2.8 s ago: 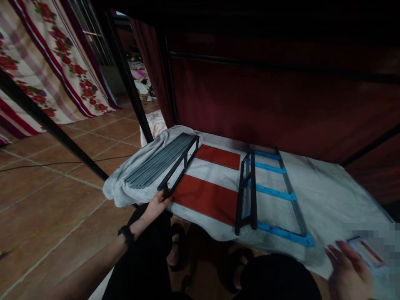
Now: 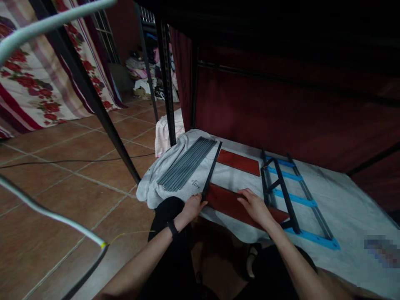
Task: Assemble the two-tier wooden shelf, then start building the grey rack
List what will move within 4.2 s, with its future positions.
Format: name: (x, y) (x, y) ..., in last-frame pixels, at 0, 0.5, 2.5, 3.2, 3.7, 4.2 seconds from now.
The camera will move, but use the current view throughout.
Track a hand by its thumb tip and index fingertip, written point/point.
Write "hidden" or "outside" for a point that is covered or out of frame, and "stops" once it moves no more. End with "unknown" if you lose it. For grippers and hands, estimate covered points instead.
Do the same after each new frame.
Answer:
large red-brown wooden shelf board: (244, 208) (245, 210) (238, 209) stops
left hand: (205, 202)/(202, 203) (209, 194)/(210, 187) (196, 183)/(199, 181) (195, 177)/(197, 177) (195, 181)/(196, 183) (195, 180)/(198, 181)
right hand: (240, 199)/(236, 197) (239, 202)/(234, 199) (212, 193)/(203, 183) stops

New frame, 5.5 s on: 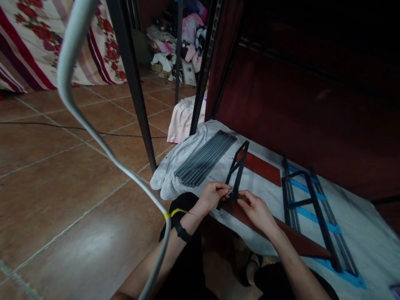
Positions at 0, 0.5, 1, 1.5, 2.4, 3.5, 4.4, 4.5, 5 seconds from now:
right hand: (240, 200)/(235, 196) (239, 200)/(233, 194) (238, 198)/(232, 193) (238, 198)/(233, 195) (238, 197)/(232, 194) (239, 197)/(234, 197) (241, 200)/(233, 185) stops

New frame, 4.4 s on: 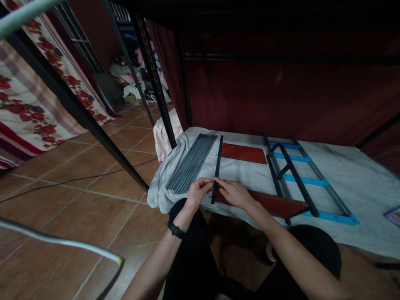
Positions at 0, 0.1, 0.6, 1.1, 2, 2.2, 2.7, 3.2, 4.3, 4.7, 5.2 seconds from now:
left hand: (215, 184)/(212, 184) (215, 184)/(212, 182) (214, 182)/(211, 183) (213, 183)/(212, 184) (214, 185)/(213, 184) (215, 184)/(213, 185) (213, 197)/(211, 199) (211, 199)/(211, 199) stops

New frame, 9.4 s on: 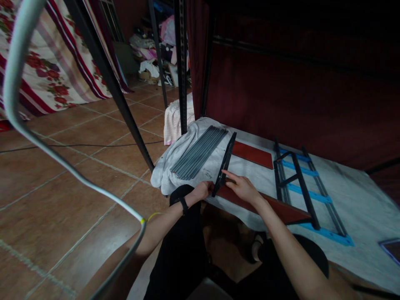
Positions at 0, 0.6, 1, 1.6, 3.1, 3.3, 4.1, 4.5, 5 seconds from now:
large red-brown wooden shelf board: (262, 204) (262, 205) (262, 205) (262, 206) (263, 205) (262, 204) (256, 199) stops
small metal screw: hidden hidden hidden hidden hidden hidden hidden (220, 187) (317, 249)
left hand: (210, 194)/(213, 192) (210, 192)/(213, 192) (221, 174)/(218, 178) (222, 176)/(218, 179) (206, 172)/(207, 173) (202, 174)/(204, 176) unknown
right hand: (228, 183)/(221, 170) (227, 184)/(220, 172) (226, 184)/(220, 172) (226, 184)/(220, 171) (239, 188)/(238, 170) (259, 207)/(258, 193) (265, 256)/(254, 242) (290, 246)/(279, 238) (332, 259)/(311, 245)

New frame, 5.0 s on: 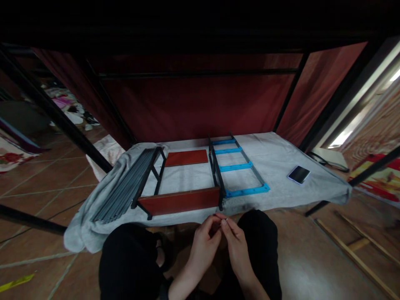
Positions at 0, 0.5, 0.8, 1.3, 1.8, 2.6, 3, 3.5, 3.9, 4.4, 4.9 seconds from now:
small metal screw: (219, 217) (226, 190) (225, 189) (225, 188) stops
left hand: (220, 226)/(222, 225) (213, 195)/(217, 187) (216, 195)/(219, 188) (217, 192)/(219, 188) (216, 193)/(218, 190) stops
right hand: (225, 219)/(218, 217) (228, 189)/(227, 190) (229, 189)/(226, 189) (228, 188)/(222, 188) (225, 187)/(224, 190) (226, 186)/(226, 193) (227, 188)/(224, 190) (225, 189)/(223, 188) (226, 187)/(224, 192) stops

